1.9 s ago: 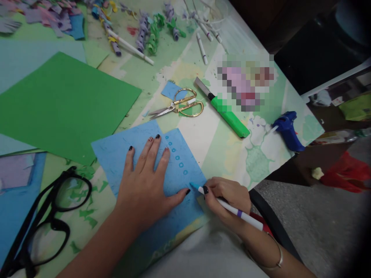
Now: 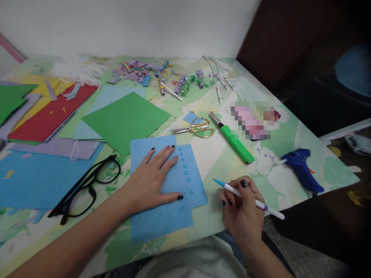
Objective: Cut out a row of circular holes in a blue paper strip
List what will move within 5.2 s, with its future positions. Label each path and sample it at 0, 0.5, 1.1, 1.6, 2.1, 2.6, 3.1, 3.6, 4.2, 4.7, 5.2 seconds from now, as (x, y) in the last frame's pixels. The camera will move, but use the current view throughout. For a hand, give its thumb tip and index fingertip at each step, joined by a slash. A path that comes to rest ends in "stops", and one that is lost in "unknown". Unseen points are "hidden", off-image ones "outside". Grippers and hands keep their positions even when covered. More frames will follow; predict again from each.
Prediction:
white marker with blue tip: (249, 199) (257, 205) (281, 125) (237, 115) (240, 114) (262, 103) (254, 108) (254, 110) (242, 112) (252, 113) (190, 101)
white marker cap: (201, 127) (201, 127) hidden hidden hidden (197, 119) (189, 110) (191, 114) (200, 121) (208, 116) hidden
large blue paper sheet: (158, 185) (140, 189) (141, 179) stops
left hand: (181, 196)/(177, 159) (161, 191)/(161, 157) (168, 145)/(166, 138) (208, 128)/(208, 120) (211, 130)/(212, 124) (208, 120)/(208, 114) (197, 108)/(198, 105) (196, 109)/(198, 108) (210, 119)/(210, 117) (216, 115)/(212, 116) (179, 106)/(175, 100)
right hand: (239, 178)/(238, 189) (246, 183)/(246, 191) (246, 116)/(255, 113) (225, 112)/(227, 109) (226, 110)/(228, 105) (242, 98)/(234, 110) (236, 105)/(230, 109) (230, 109)/(225, 111) (231, 110)/(230, 118) (242, 111)/(239, 117) (225, 126)/(232, 126)

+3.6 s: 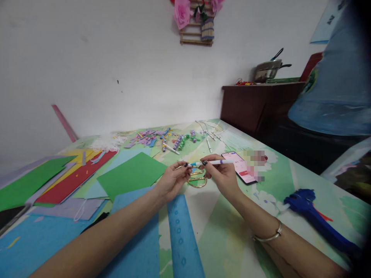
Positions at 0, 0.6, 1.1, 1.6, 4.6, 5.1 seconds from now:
white marker with blue tip: (212, 162) (210, 163) (211, 164) (180, 155) (173, 162) (173, 162)
white marker cap: (182, 166) (188, 172) (192, 167) hidden hidden hidden
green utility knife: hidden hidden hidden (228, 187) (207, 172) (212, 154)
left hand: (185, 162)/(188, 160) (195, 169)/(196, 167) (196, 166)/(195, 167) (173, 160)/(171, 155) unknown
right hand: (203, 162)/(202, 163) (202, 163)/(207, 167) (205, 164)/(209, 167) (214, 173)/(219, 172) (201, 176)/(199, 162) (205, 166)/(196, 162)

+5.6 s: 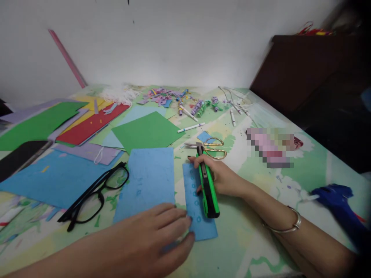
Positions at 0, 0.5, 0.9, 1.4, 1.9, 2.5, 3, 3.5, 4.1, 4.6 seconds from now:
blue paper strip with drawn circles: (197, 201) (206, 216) (206, 215) (208, 212) (209, 211) (207, 208) stops
green utility knife: (208, 185) (223, 194) (245, 151) (233, 162) (241, 161) (238, 166) (235, 168) (237, 175) stops
right hand: (197, 193)/(197, 169) (202, 190)/(208, 173) (223, 150)/(213, 147) (199, 168)/(196, 161) (199, 174)/(197, 171) (198, 176)/(195, 175) (198, 176)/(194, 175) stops

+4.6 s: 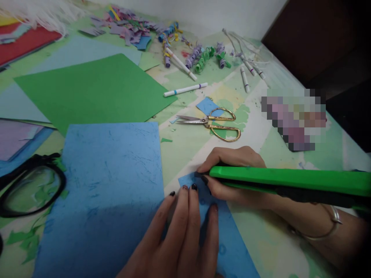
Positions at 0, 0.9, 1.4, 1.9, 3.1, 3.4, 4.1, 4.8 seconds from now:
blue paper strip with drawn circles: (217, 222) (218, 224) (219, 225) (220, 228) (233, 188) (229, 193) (224, 194) (223, 193)
green utility knife: (288, 181) (293, 191) (295, 187) (306, 177) outside (309, 166) (293, 172) (289, 174)
left hand: (214, 257)/(214, 209) (225, 273)/(213, 207) outside/(214, 208) (219, 263)/(197, 191) (218, 205)/(185, 197) (193, 200)/(178, 210) (187, 188)/(166, 196) (187, 189)/(166, 193)
right hand: (207, 177)/(201, 175) (207, 179)/(201, 178) (208, 179)/(202, 177) (211, 176)/(206, 173) (262, 154)/(268, 149) (213, 195)/(210, 190) (214, 206)/(204, 201) (214, 202)/(206, 201)

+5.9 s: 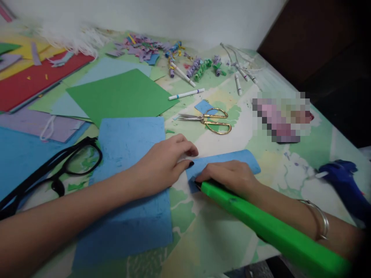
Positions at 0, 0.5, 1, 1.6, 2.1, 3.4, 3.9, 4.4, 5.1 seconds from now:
blue paper strip with drawn circles: (223, 168) (227, 167) (221, 162) (205, 152) (206, 151) (205, 151) (207, 148) (206, 146) (199, 141)
green utility knife: (267, 228) (255, 241) (269, 232) (258, 147) (266, 144) (267, 151) (269, 159) (265, 159) (273, 169)
left hand: (188, 159)/(196, 157) (210, 154)/(217, 158) (249, 162)/(249, 152) (206, 133)/(207, 116) (190, 164)/(200, 146) (192, 158)/(198, 142) (190, 156)/(199, 140) (191, 156)/(199, 138) (190, 160)/(193, 127)
right hand: (205, 185)/(199, 186) (204, 192)/(199, 192) (205, 187)/(199, 190) (204, 177)/(200, 173) (204, 176)/(198, 172) (204, 174)/(202, 175) (204, 175)/(199, 174) (205, 173)/(199, 173) (208, 174)/(200, 175)

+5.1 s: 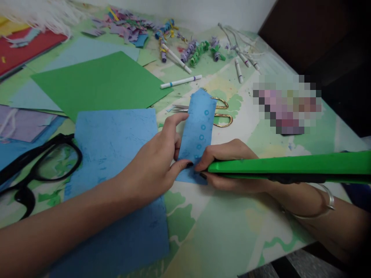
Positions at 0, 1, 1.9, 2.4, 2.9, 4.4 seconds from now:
blue paper strip with drawn circles: (197, 136) (183, 137) (178, 138) (159, 158) stops
green utility knife: (287, 168) (293, 167) (294, 164) (293, 152) (292, 155) (295, 165)
left hand: (187, 158)/(190, 119) (181, 161)/(187, 164) (181, 163)/(187, 163) (179, 211)/(196, 192) (188, 204)/(201, 189) (187, 193)/(199, 182)
right hand: (208, 174)/(199, 176) (210, 171)/(200, 173) (210, 171)/(202, 172) (209, 171)/(200, 170) (209, 171)/(201, 169) (210, 166)/(205, 167)

